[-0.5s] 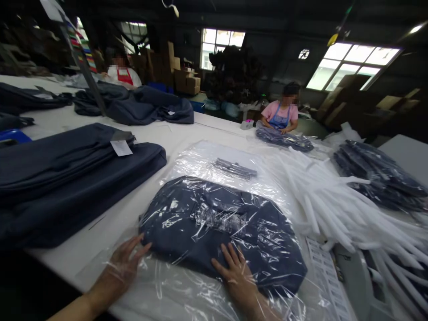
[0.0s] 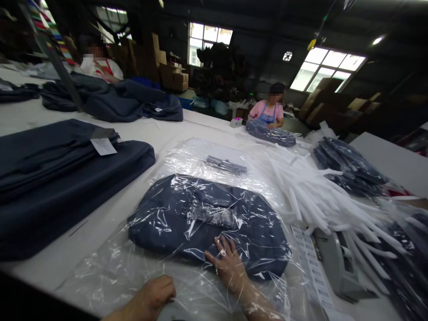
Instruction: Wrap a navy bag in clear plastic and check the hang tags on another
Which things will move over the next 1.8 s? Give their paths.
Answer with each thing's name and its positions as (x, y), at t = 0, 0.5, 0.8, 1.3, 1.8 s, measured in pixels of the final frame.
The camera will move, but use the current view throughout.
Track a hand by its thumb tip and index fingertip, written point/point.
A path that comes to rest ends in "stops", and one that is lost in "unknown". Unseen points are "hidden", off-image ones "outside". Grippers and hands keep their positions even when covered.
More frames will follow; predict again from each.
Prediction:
clear plastic bag: (202, 248) (201, 249) (201, 249) (208, 247) (204, 259)
left hand: (171, 290)/(169, 299) (199, 232)/(205, 213) (203, 265)/(213, 237) (206, 293)/(221, 269) outside/(211, 304)
right hand: (217, 261)/(205, 251) (209, 276)/(198, 262) (204, 279)/(197, 262) outside outside

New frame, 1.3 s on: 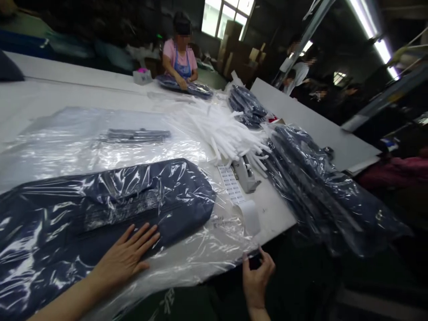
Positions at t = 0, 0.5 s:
clear plastic bag: (120, 234) (126, 245)
left hand: (150, 264)/(159, 237) (136, 300)/(156, 268)
right hand: (247, 253)/(262, 246) (262, 265)/(262, 251)

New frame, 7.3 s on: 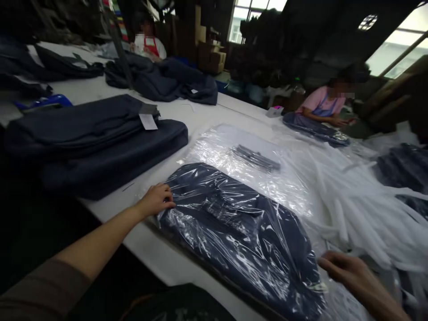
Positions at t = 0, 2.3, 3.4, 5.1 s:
navy bag: (241, 236) (234, 171) (224, 242) (313, 232)
clear plastic bag: (241, 236) (226, 162) (218, 237) (313, 232)
barcode label sheet: hidden hidden (347, 287) (354, 310)
left hand: (172, 205)/(168, 202) (164, 148)/(194, 147) (155, 214)/(158, 199) (303, 256)/(288, 262)
right hand: (317, 262)/(328, 276) (252, 200)/(248, 193) (256, 283)/(263, 262) outside

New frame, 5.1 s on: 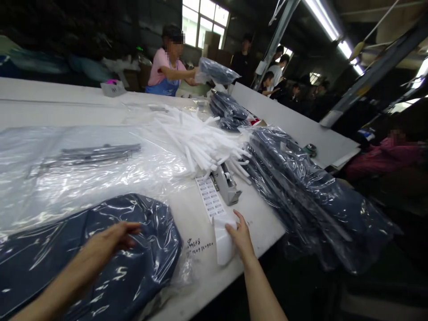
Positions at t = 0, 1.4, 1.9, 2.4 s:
barcode label sheet: (214, 207) hidden hidden (202, 215)

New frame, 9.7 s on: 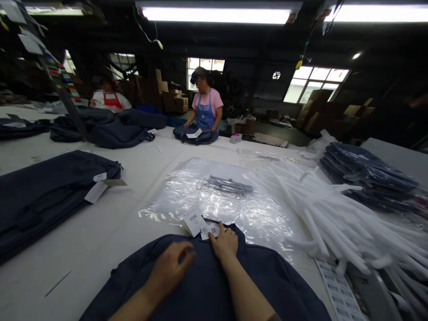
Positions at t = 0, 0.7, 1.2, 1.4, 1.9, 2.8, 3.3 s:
wide black and white hang tag: (194, 220) (191, 224) (205, 271) (181, 242) (177, 269) (177, 278) (179, 259)
narrow hang tag with QR code: (210, 231) (211, 233) (220, 280) (209, 261) (210, 259) (213, 251) (214, 253)
left hand: (190, 254)/(190, 246) (183, 234)/(180, 233) (193, 292)/(200, 294) (172, 249)/(169, 243) (153, 281)/(160, 293) (158, 283)/(161, 289) (166, 273)/(177, 264)
right hand: (211, 230)/(221, 221) (213, 235)/(209, 236) (211, 282)/(209, 281) (212, 270)/(212, 269) (213, 263)/(217, 263) (217, 254)/(224, 240) (218, 255)/(225, 247)

